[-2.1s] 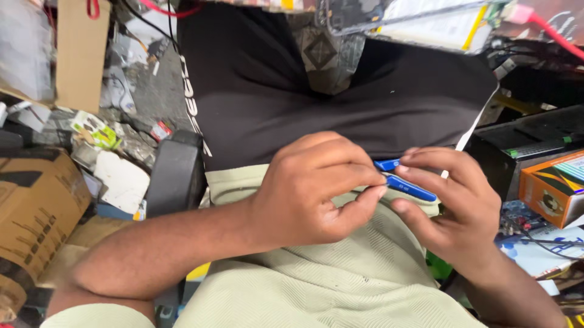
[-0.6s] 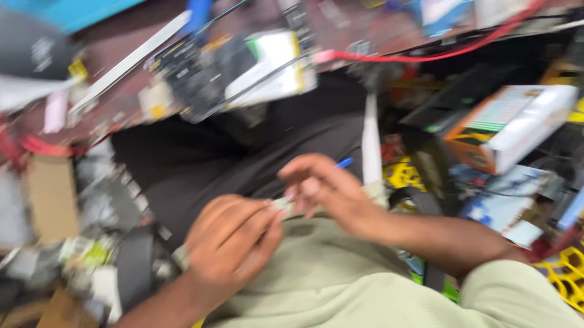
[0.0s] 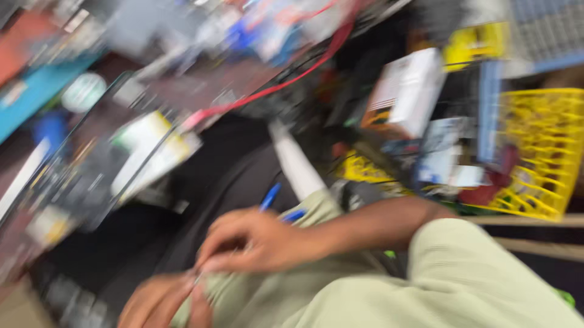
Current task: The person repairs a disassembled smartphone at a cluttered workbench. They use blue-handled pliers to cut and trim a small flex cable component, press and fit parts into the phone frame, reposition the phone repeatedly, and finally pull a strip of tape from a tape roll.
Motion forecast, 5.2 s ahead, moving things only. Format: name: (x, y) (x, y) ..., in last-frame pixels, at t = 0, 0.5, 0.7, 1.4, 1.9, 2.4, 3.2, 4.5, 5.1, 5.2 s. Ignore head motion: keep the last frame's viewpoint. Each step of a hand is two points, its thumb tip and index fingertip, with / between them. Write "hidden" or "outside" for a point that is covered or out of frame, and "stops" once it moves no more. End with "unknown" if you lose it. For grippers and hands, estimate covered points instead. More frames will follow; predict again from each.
small metal button strip: (229, 256) (232, 259) (233, 257) (241, 242) (226, 249) (220, 253) hidden (227, 177) hidden hidden
purple and blue phone frame: (96, 159) (96, 159) (96, 159) (96, 159) (96, 159) (96, 159) (96, 159) (113, 162) (117, 163) (125, 159)
left hand: (200, 270)/(192, 265) (215, 271)/(201, 273) (216, 272)/(202, 273) (207, 273)/(184, 268) (211, 266)/(198, 270) (201, 273)/(184, 280) (189, 266)/(184, 264) (88, 211)/(76, 209) (90, 221)/(71, 217) (96, 223)/(74, 218)
right hand: (213, 270)/(209, 265) (253, 242)/(246, 242) (256, 244)/(247, 243) (248, 235)/(242, 226) (242, 237)/(236, 227) (242, 244)/(238, 238) (205, 247)/(190, 245) (230, 178)/(230, 171) (212, 120)/(213, 113) (215, 108)/(215, 97)

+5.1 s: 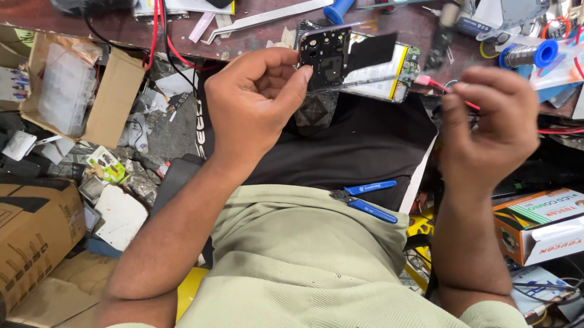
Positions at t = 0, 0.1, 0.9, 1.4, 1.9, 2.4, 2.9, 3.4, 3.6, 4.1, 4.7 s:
purple and blue phone frame: (370, 53) (380, 55) (350, 142) (362, 162) (349, 166) (346, 162) (344, 157) (351, 160) (352, 161) (350, 159) (348, 158)
left hand: (304, 71)/(296, 57) (308, 76)/(299, 60) (302, 164)/(307, 133) (288, 178)/(299, 141) (289, 189)/(295, 150) (288, 185)/(299, 151) (292, 179)/(296, 147) stops
right hand: (444, 88)/(457, 83) (467, 82)/(480, 74) (408, 175)/(422, 168) (390, 197)/(382, 190) (365, 192)/(360, 189) (356, 187)/(344, 187) (354, 187)/(350, 185) (383, 192)/(361, 186) (382, 177)/(364, 168) (362, 180)/(384, 143) (363, 183)/(346, 182)

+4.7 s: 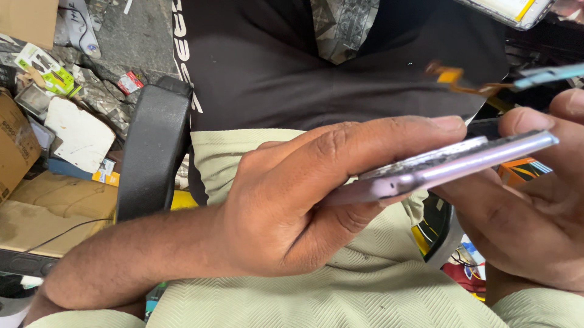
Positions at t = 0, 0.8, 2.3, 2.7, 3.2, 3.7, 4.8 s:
purple and blue phone frame: (484, 149) (470, 193) (309, 0) (333, 13) (381, 43) (403, 48) (398, 188)
left hand: (393, 189)/(420, 128) (389, 196)/(421, 138) (253, 64)/(238, 31) (275, 83)/(271, 67) (298, 108)/(306, 45) (325, 138)/(327, 71) (372, 193)/(362, 141)
right hand: (443, 162)/(435, 169) (450, 173)/(436, 191) outside outside unknown

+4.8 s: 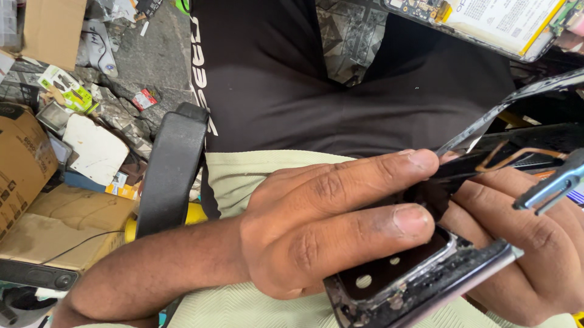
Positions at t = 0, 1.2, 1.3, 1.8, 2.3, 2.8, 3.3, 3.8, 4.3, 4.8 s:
purple and blue phone frame: (447, 246) (322, 88) (328, 87) (366, 76) (435, 90) (436, 136) (444, 123) (419, 185) (417, 200) (413, 216)
left hand: (416, 244)/(410, 198) (286, 140)/(279, 143) (289, 139)/(282, 145) (311, 138)/(304, 83) (354, 162)/(353, 104) (358, 185)/(362, 134) (371, 172)/(363, 127) (371, 198)/(363, 136) (379, 218)/(363, 147) (390, 237)/(376, 165)
right hand: (434, 207)/(440, 190) outside outside (546, 26)/(549, 12) (446, 155)/(443, 161) (427, 143)/(415, 134) (409, 156)/(407, 149) (443, 160)/(429, 162) (430, 185)/(435, 177) (445, 184)/(434, 179)

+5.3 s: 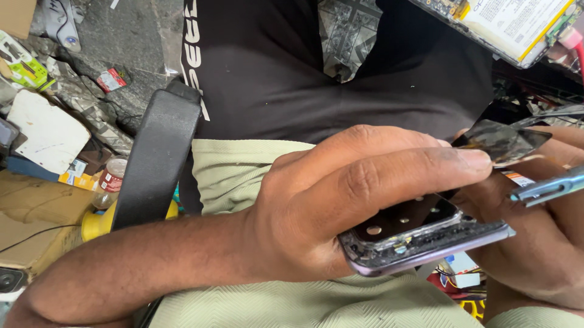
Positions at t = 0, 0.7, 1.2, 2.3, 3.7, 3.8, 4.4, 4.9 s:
purple and blue phone frame: (447, 219) (450, 225) (446, 232) (442, 179) (446, 185) (447, 186) (449, 193) (443, 207)
left hand: (429, 235)/(449, 162) (433, 233)/(457, 168) (433, 230)/(460, 164) (377, 195)/(428, 127) (378, 198)/(432, 131) (385, 196)/(433, 132) (419, 212)/(438, 135) (406, 229)/(433, 149)
right hand: (461, 194)/(455, 171) (462, 186)/(468, 163) (476, 201)/(474, 188) (454, 165)/(444, 164) (450, 170)/(455, 150) (448, 172)/(455, 151) (454, 184)/(463, 156) (446, 174)/(454, 150)

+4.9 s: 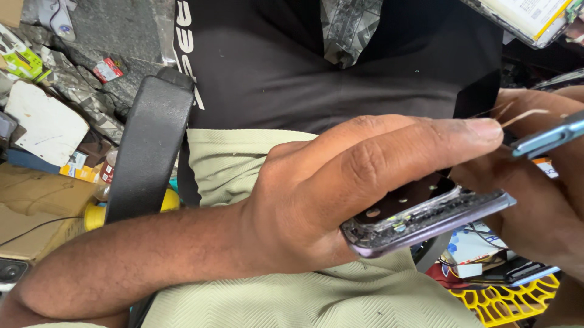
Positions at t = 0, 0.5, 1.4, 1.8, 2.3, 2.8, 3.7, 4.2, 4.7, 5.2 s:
purple and blue phone frame: (452, 202) (446, 198) (464, 195) (462, 199) (464, 203) (453, 208) (454, 185) (454, 189) (463, 146) (483, 24)
left hand: (413, 226)/(446, 142) (418, 215)/(445, 138) (433, 211)/(462, 132) (427, 217)/(464, 133) (431, 230)/(458, 138) (434, 233)/(458, 137) (424, 195)/(456, 125) (424, 191)/(458, 128) (426, 178)/(447, 112) (426, 103)/outside
right hand: (454, 166)/(464, 141) (454, 176)/(466, 147) (466, 187)/(452, 183) (478, 181)/(460, 173) (469, 179)/(448, 160) (472, 188)/(442, 156) (456, 178)/(444, 154) (455, 172)/(448, 155) (463, 156)/(450, 142) (458, 76)/(461, 73)

